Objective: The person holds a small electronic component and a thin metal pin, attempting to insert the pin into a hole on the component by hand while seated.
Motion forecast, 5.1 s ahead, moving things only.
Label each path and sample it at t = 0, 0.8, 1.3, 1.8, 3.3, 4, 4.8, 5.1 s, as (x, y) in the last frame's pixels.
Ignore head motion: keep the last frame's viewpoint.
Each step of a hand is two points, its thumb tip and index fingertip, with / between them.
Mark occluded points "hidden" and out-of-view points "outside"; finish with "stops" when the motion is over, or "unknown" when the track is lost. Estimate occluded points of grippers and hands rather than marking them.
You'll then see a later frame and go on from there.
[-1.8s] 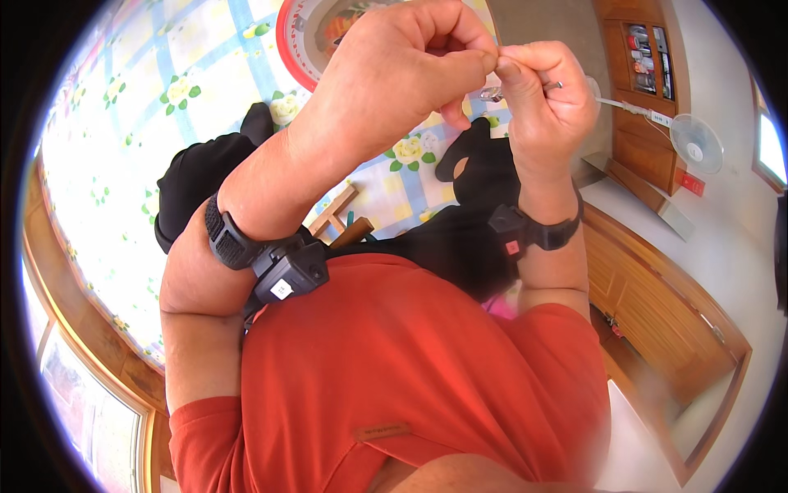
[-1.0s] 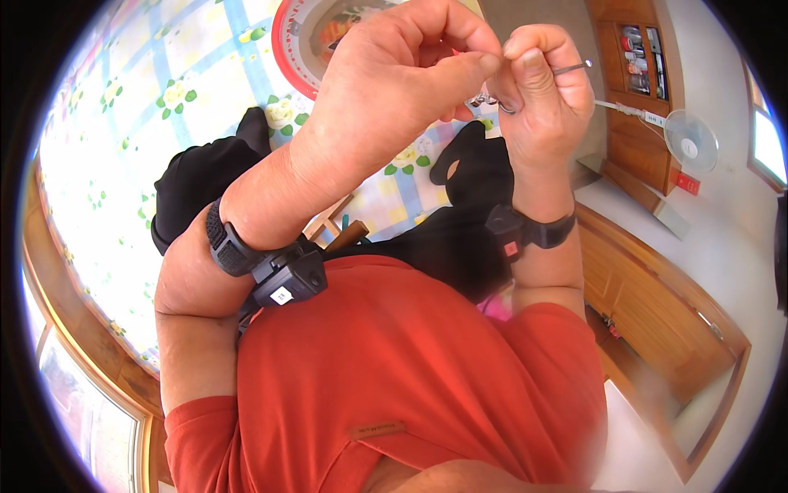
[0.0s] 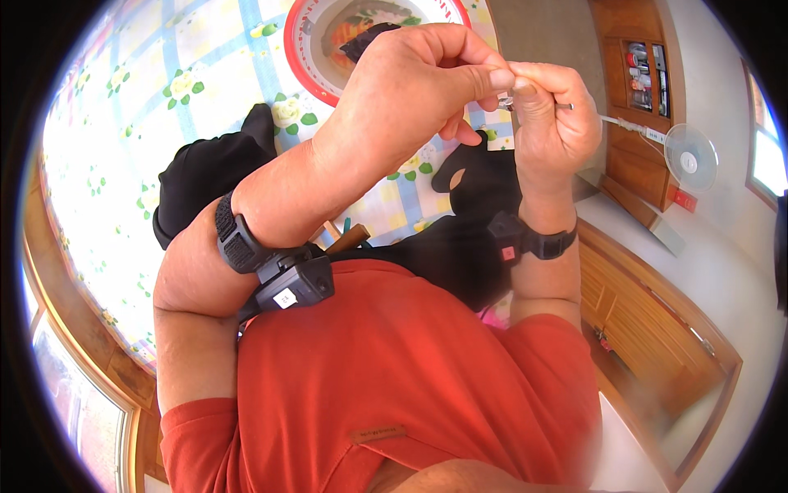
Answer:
metal pick on a keyring with nail clippers: (508, 102) (558, 85) (509, 88) (513, 89) (508, 93) (496, 125) (484, 121) (488, 120)
left hand: (501, 76)/(497, 85) (502, 51)/(498, 61) (519, 31)/(507, 43) (513, 26)/(514, 42) (498, 49)/(496, 68) (481, 29)/(477, 64) (512, 49)/(508, 47) (521, 69)/(519, 50)
right hand: (515, 76)/(509, 73) (513, 55)/(504, 55) (528, 44)/(520, 44) (529, 48)/(519, 49) (497, 58)/(500, 49) (557, 60)/(518, 68) (513, 50)/(496, 77) (532, 55)/(501, 57)

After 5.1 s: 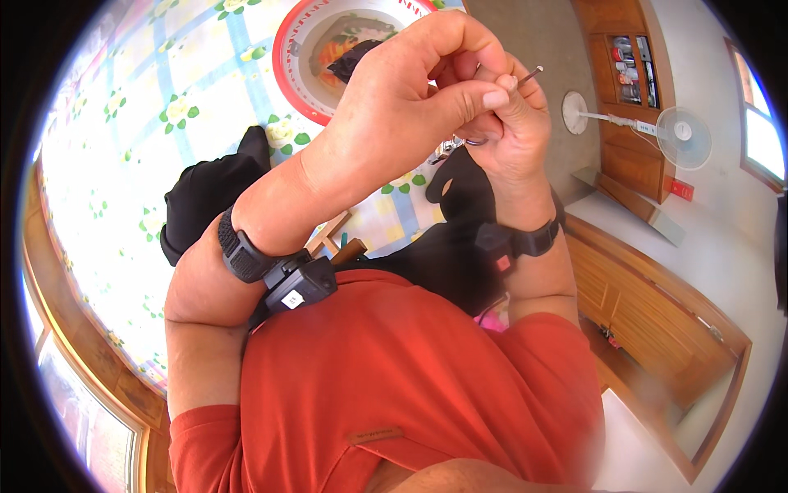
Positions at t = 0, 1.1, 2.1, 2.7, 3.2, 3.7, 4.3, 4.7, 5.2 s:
metal pick on a keyring with nail clippers: (464, 142) (472, 139) (469, 140) (478, 140) (484, 136) (484, 129) (485, 147) (455, 77) (409, 152)
left hand: (492, 90)/(490, 71) (475, 83)/(489, 76) (471, 75)/(484, 65) (471, 79)/(503, 75) (472, 49)/(497, 53) outside/(430, 7) (460, 18)/(469, 30) (475, 40)/(484, 48) (491, 75)/(490, 103)
right hand: (503, 75)/(473, 79) (507, 86)/(477, 96) (506, 66)/(488, 107) (519, 70)/(495, 92) (524, 63)/(502, 92) (495, 53)/(468, 69) (525, 57)/(487, 97) (529, 48)/(475, 27) (501, 76)/(498, 63)

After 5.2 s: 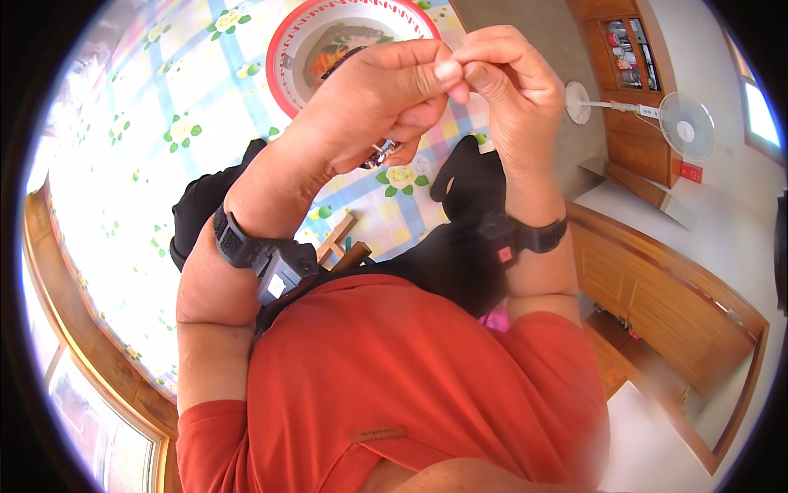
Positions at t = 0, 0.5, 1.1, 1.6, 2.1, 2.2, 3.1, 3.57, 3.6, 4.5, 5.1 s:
metal pick on a keyring with nail clippers: (384, 148) (457, 76) (448, 86) (462, 97) (447, 88) (447, 87) (465, 82) (491, 119) (489, 120) (496, 136) (455, 76)
left hand: (453, 63)/(459, 91) (433, 88)/(452, 85) (426, 90)/(434, 92) (447, 97)/(455, 109) (434, 88)/(433, 97) (432, 89)/(431, 96) (448, 82)/(457, 102) (459, 126)/(474, 114) (457, 126)/(473, 115) (441, 133)/(482, 134) (433, 93)/(453, 73)
right hand: (466, 63)/(461, 51) (487, 73)/(471, 62) (467, 91)/(457, 84) (482, 94)/(470, 91) (469, 87)/(460, 83) (469, 88)/(459, 84) (494, 96)/(482, 110) (542, 126)/(522, 168) (538, 126)/(521, 167) (532, 126)/(520, 165) (498, 58)/(474, 59)

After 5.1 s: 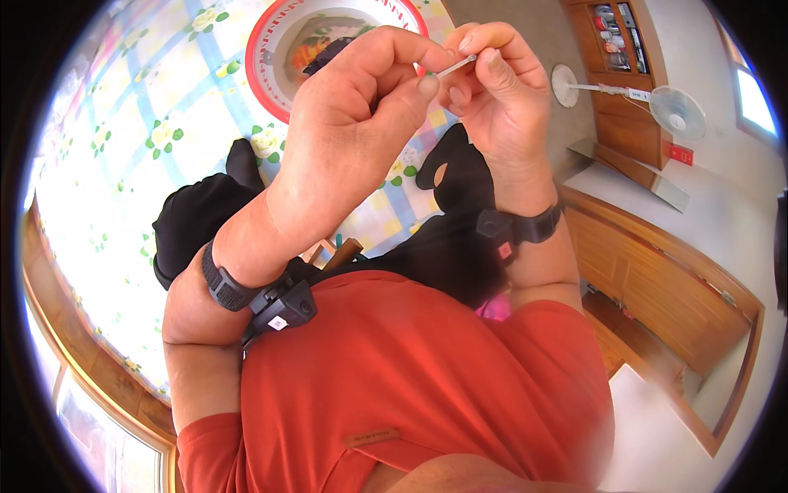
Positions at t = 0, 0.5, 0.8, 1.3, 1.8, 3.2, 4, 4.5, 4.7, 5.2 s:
metal pick on a keyring with nail clippers: (448, 69) (447, 63) (447, 64) (443, 67) (451, 72) (446, 62) (464, 106) (372, 122) (393, 125) (401, 131)
left hand: (424, 87)/(446, 65) (425, 78)/(445, 63) (425, 78)/(446, 61) (423, 76)/(435, 75) (436, 73)/(443, 89) (432, 72)/(440, 74) (444, 100)/(453, 92) (406, 25)/(414, 33) (426, 42)/(435, 55) (442, 55)/(447, 68)
right hand: (494, 49)/(468, 50) (480, 52)/(457, 49) (476, 53)/(456, 49) (472, 53)/(447, 52) (481, 56)/(460, 61) (473, 51)/(452, 55) (477, 44)/(456, 49) (633, 344)/(600, 378) (609, 363)/(597, 414) (613, 376)/(599, 393)

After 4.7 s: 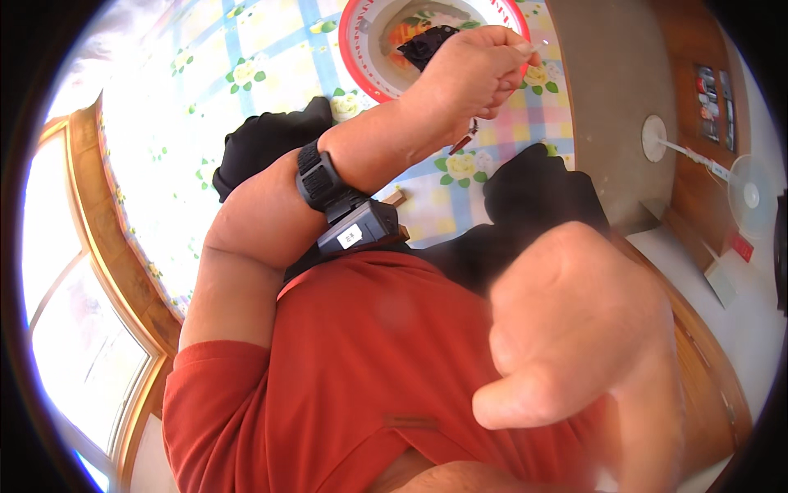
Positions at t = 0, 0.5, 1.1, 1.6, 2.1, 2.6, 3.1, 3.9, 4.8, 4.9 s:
metal pick on a keyring with nail clippers: (472, 128) (478, 136) (469, 141) (506, 68) (483, 94) (548, 63) (559, 96) (553, 76) (534, 59) (543, 60)
left hand: (525, 51)/(531, 68) (539, 70)/(541, 85) (543, 80)/(548, 92) (520, 35)/(528, 46) (484, 17)/(494, 20) outside/(484, 3) (496, 8)/(521, 31) (514, 27)/(525, 33) (521, 37)/(519, 42) (523, 42)/(520, 44)
right hand: (578, 468)/outside (577, 477)/(557, 486) (556, 436)/(610, 394) (690, 208)/(644, 198) (505, 52)/(475, 47) (552, 70)/(520, 54) (573, 66)/(543, 79) (563, 66)/(544, 63) (545, 74)/(523, 73) (546, 73)/(525, 72)

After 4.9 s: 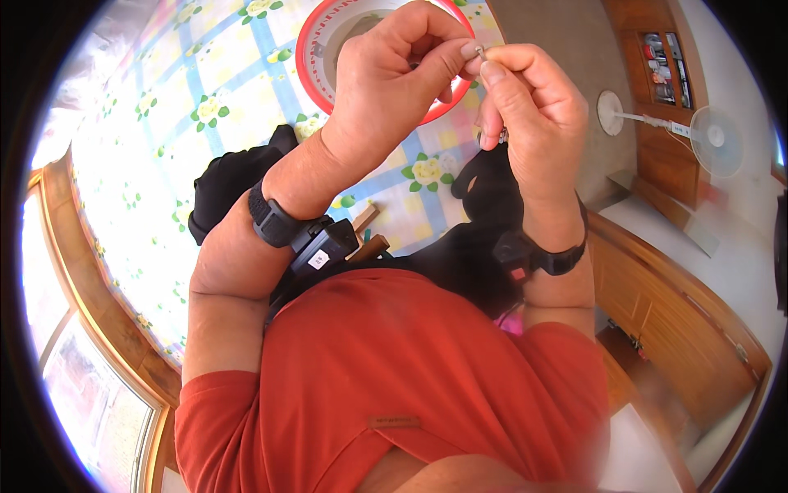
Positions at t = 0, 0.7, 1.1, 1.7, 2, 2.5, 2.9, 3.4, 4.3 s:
metal pick on a keyring with nail clippers: (483, 57) (473, 54) (466, 58) (459, 61) (477, 51) (457, 53) (446, 55) (439, 48) (452, 44)
left hand: (463, 44)/(461, 47) (447, 50)/(454, 44) (443, 56)/(451, 48) (452, 46)/(450, 54) (449, 45)/(453, 53) (443, 39)/(454, 49) (431, 40)/(447, 48) (418, 36)/(439, 38) (429, 33)/(443, 42)
right hand: (487, 67)/(469, 69) (480, 67)/(468, 74) (471, 71)/(464, 76) (469, 67)/(460, 71) (482, 62)/(478, 61) (464, 61)/(466, 63) (456, 63)/(451, 58) (453, 57)/(448, 49) (458, 55)/(466, 63)

